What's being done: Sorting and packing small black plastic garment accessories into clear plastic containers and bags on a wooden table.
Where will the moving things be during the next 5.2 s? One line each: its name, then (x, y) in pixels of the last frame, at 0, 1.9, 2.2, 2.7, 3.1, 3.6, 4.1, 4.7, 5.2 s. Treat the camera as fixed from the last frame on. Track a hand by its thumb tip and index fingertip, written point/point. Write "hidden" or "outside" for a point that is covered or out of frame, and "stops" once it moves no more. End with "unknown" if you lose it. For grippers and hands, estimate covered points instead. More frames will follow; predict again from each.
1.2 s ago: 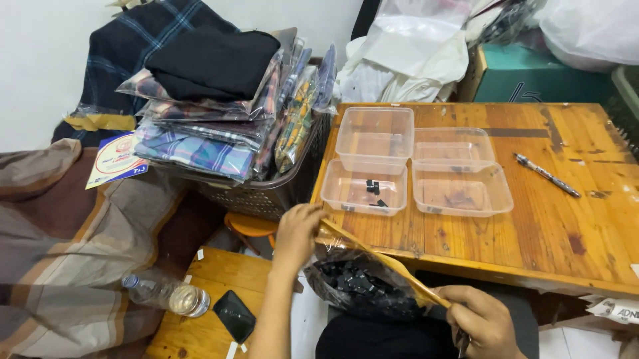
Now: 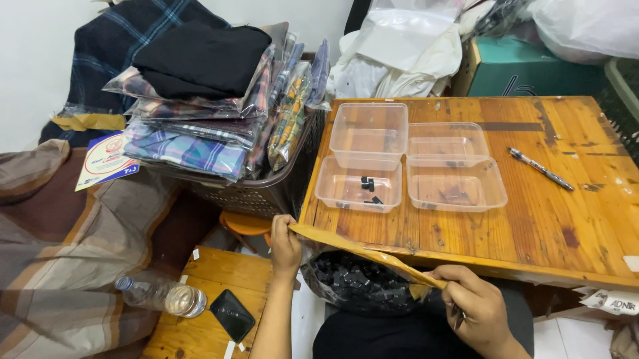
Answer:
clear plastic bag of black labels with yellow tape: (364, 274) (626, 217) outside (613, 147) (581, 174) (610, 154) (607, 157) outside (606, 117)
black thread snips: (455, 315) hidden hidden hidden hidden hidden hidden outside outside
left hand: (287, 231)/(294, 226) (547, 113)/(581, 105) (589, 69)/(604, 74) (597, 62)/(591, 67) (545, 89)/(515, 85) (531, 107)/(512, 95) (606, 114)/(572, 100) (602, 79)/(583, 63) (594, 64)/(589, 45)
right hand: (451, 286)/(456, 306) outside outside outside outside outside outside outside outside

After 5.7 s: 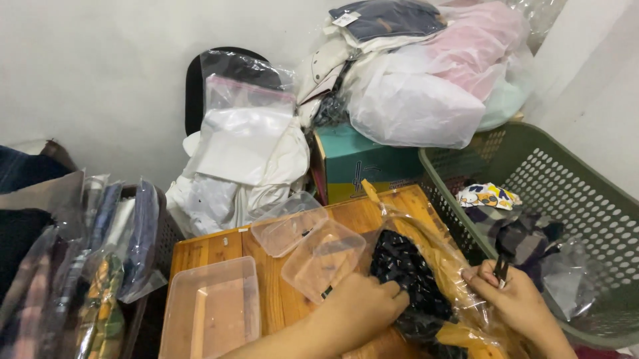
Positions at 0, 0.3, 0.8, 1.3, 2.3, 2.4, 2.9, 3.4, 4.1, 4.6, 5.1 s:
clear plastic bag of black labels with yellow tape: (427, 284) (427, 283) (395, 304) (419, 295) (346, 316) stops
large square clear plastic container: (213, 311) (213, 311) (213, 311) (213, 311) (213, 311) (213, 311) (207, 310) (237, 318) (299, 339) (307, 340) (310, 341)
black thread snips: (500, 272) (531, 260) (510, 289) hidden hidden hidden hidden hidden hidden hidden hidden
handful of small black labels: hidden hidden hidden hidden hidden hidden hidden hidden (391, 283) (395, 280) (407, 271)
left hand: (387, 313)/(395, 303) (377, 309)/(372, 312) (372, 358)/(356, 317) unknown
right hand: (469, 275)/(499, 286) (489, 266)/(515, 278) (476, 292)/(507, 299) (516, 321)/(524, 324) (505, 308)/(504, 283) (428, 335)/(414, 283) (403, 347)/(373, 283) (410, 305)/(376, 291) (396, 305)/(384, 270) (395, 302)/(383, 272) (402, 294)/(396, 261)

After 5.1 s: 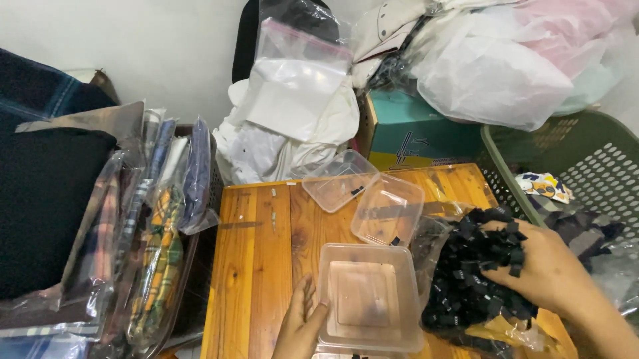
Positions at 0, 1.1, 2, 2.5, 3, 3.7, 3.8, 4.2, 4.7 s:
large square clear plastic container: (368, 297) (366, 290) (367, 298) (373, 295) (369, 296) (360, 295) (360, 295) (359, 293) (356, 289)
handful of small black labels: (491, 244) (345, 288) (361, 296) (361, 296) (361, 296) (361, 296) (361, 296) (361, 296) hidden
handful of small black labels: hidden hidden hidden hidden hidden (448, 274) (450, 268) (456, 263) (342, 281)
left hand: (325, 300)/(307, 274) (334, 292)/(318, 260) (327, 283)/(342, 266) (354, 305)/(357, 291) outside/(355, 314) (351, 349)/(336, 313) (352, 350)/(337, 316) (360, 344)/(345, 299) (338, 293)/(329, 255)
right hand: (481, 267)/(476, 233) (350, 329)/(335, 286) (392, 286)/(382, 273) (447, 322)/(421, 258) (461, 283)/(429, 273) (465, 287)/(440, 253) (467, 285)/(446, 251) (482, 283)/(454, 245) (357, 287)/(342, 276)

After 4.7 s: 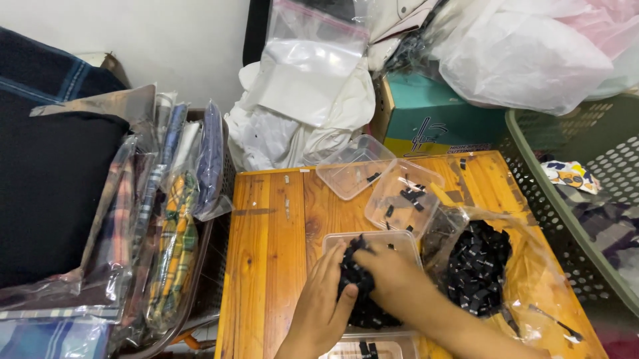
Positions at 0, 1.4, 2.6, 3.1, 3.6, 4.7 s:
large square clear plastic container: (371, 279) (373, 283) (393, 280) stops
shallow rectangular clear plastic container: (404, 197) (404, 197) (575, 145) (584, 254) (557, 265) (603, 260)
left hand: (355, 285)/(345, 245) (386, 318)/(383, 272) (411, 254)/(405, 253) (420, 235)/(420, 229) (416, 237)/(421, 235) (437, 217)/(441, 216)
right hand: (373, 277)/(357, 266) (509, 203)/(496, 185) outside/(617, 142) outside (634, 292)/(637, 256) outside

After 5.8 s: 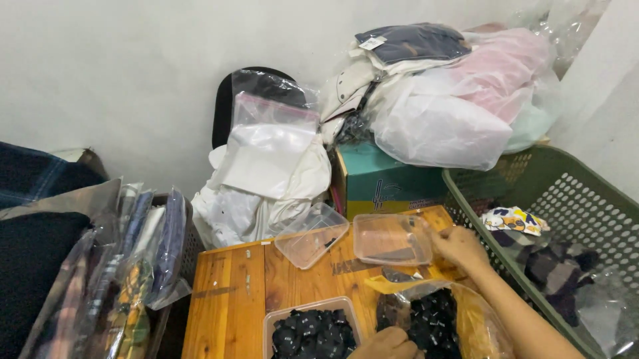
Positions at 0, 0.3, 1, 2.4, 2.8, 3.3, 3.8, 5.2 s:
clear plastic bag of black labels with yellow tape: (437, 319) (437, 319) (437, 319) (411, 347) (431, 346) (462, 338) (361, 285) (158, 351)
large square clear plastic container: (313, 335) (313, 335) (313, 335) (313, 335) (313, 335) (313, 335) (313, 335) (316, 353)
left hand: (427, 355)/outside (393, 341)/(394, 351) (301, 243)/(297, 240) (360, 289)/(406, 272) (403, 296)/(410, 289) (395, 254)/(401, 251) (257, 232)/(270, 220) unknown
right hand: (420, 221)/(447, 251) (414, 224)/(409, 220) (478, 255)/(471, 257) (436, 353)/(417, 330) outside/(459, 338) outside/(541, 328) (418, 300)/(427, 264) outside

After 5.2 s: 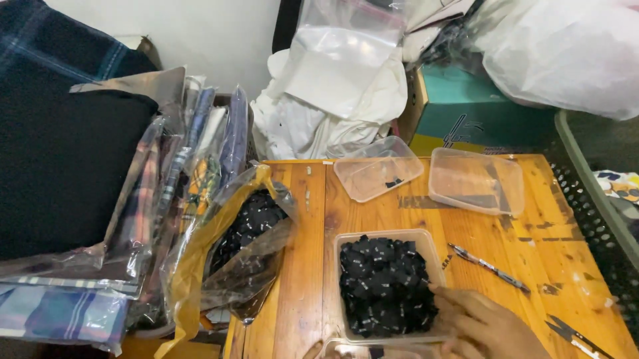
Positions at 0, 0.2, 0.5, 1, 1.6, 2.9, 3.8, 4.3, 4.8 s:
large square clear plastic container: (387, 285) (406, 256) (398, 224) (397, 218) stops
clear plastic container with several black labels: hidden (368, 337) (368, 311) (374, 296) stops
small black label: hidden hidden hidden hidden (388, 253) (379, 261) (383, 261) (347, 234) (346, 233)
right hand: (446, 340)/(435, 313) (458, 306)/(451, 290) (442, 270)/(436, 256) (396, 230)/(391, 218) (394, 254)/(390, 245) (384, 258)/(381, 260) (387, 263)/(386, 275) (418, 233)/(410, 234) (428, 234)/(425, 242)

